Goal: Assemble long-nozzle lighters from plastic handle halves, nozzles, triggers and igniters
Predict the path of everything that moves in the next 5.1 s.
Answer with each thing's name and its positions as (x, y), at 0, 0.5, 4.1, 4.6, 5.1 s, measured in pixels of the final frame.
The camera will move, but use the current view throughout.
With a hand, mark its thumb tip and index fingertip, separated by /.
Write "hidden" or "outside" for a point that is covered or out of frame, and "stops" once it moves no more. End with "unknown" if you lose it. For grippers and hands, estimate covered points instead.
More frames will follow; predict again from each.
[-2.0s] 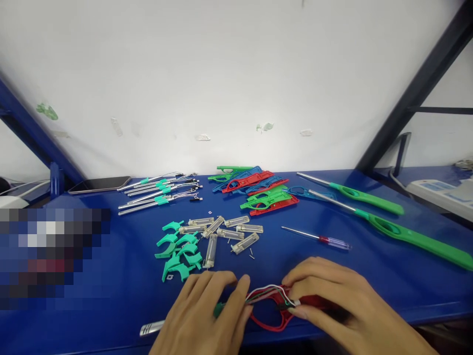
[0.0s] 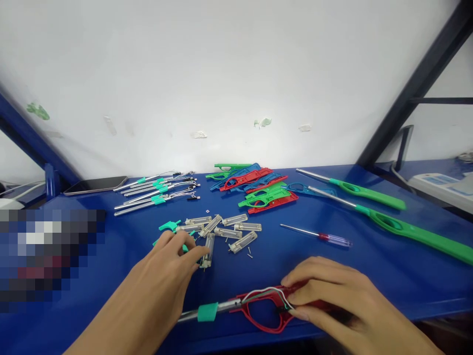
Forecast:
red plastic handle half: (287, 307) (287, 307) (298, 307) stops
teal plastic trigger: hidden (190, 257) (279, 306) stops
left hand: (191, 258)/(209, 254) (185, 261)/(202, 262) (254, 303)/(269, 306) (255, 304)/(267, 309) unknown

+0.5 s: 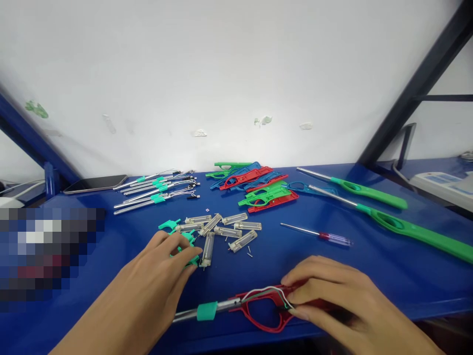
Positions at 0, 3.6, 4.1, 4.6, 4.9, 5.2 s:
red plastic handle half: (287, 307) (298, 307) stops
metal nozzle with teal collar and wires: (208, 311) (207, 312) (208, 316) (208, 305) (208, 300) (209, 301)
teal plastic trigger: (189, 256) (278, 306) (281, 308) (279, 308) stops
left hand: (184, 260)/(201, 261) (254, 303)/(269, 305) (254, 304)/(267, 308) unknown
right hand: (293, 312)/(287, 311) (292, 308)/(294, 310) (292, 303)/(294, 309) (291, 310)/(296, 310) stops

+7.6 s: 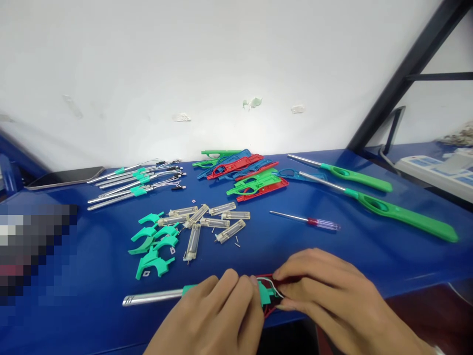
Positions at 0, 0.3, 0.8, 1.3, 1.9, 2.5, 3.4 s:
left hand: (243, 302)/(256, 297) (252, 298)/(262, 290) (256, 302)/(263, 290) (255, 306)/(261, 295) (263, 308)/(265, 299) (259, 303)/(266, 295) (260, 310)/(264, 294)
right hand: (281, 300)/(275, 300) (282, 293)/(281, 298) (278, 292)/(281, 296) (279, 302)/(278, 300) (282, 298)/(283, 300) (280, 305)/(282, 307) (280, 307)/(275, 315)

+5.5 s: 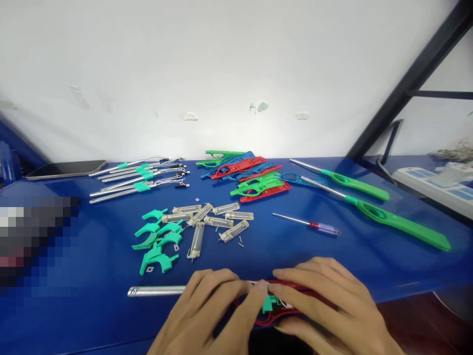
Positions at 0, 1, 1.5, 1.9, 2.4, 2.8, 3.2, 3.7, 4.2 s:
red plastic handle half: (288, 301) (286, 301) (284, 291) (282, 284) (278, 287) stops
teal plastic trigger: (269, 302) (259, 291) stops
left hand: (238, 301)/(261, 289) (207, 294)/(250, 288) (211, 293)/(243, 282) (210, 288)/(239, 273) (161, 213)/(171, 216) (160, 225)/(165, 234) (170, 238)/(175, 253) (166, 243)/(169, 255) (189, 223)/(196, 228)
right hand: (285, 316)/(275, 293) (285, 313)/(273, 293) (290, 299)/(273, 282) (296, 307)/(279, 267) (258, 236)/(245, 231) (240, 217)/(244, 221) (247, 210)/(245, 216) (256, 209)/(239, 213) (258, 209)/(229, 203)

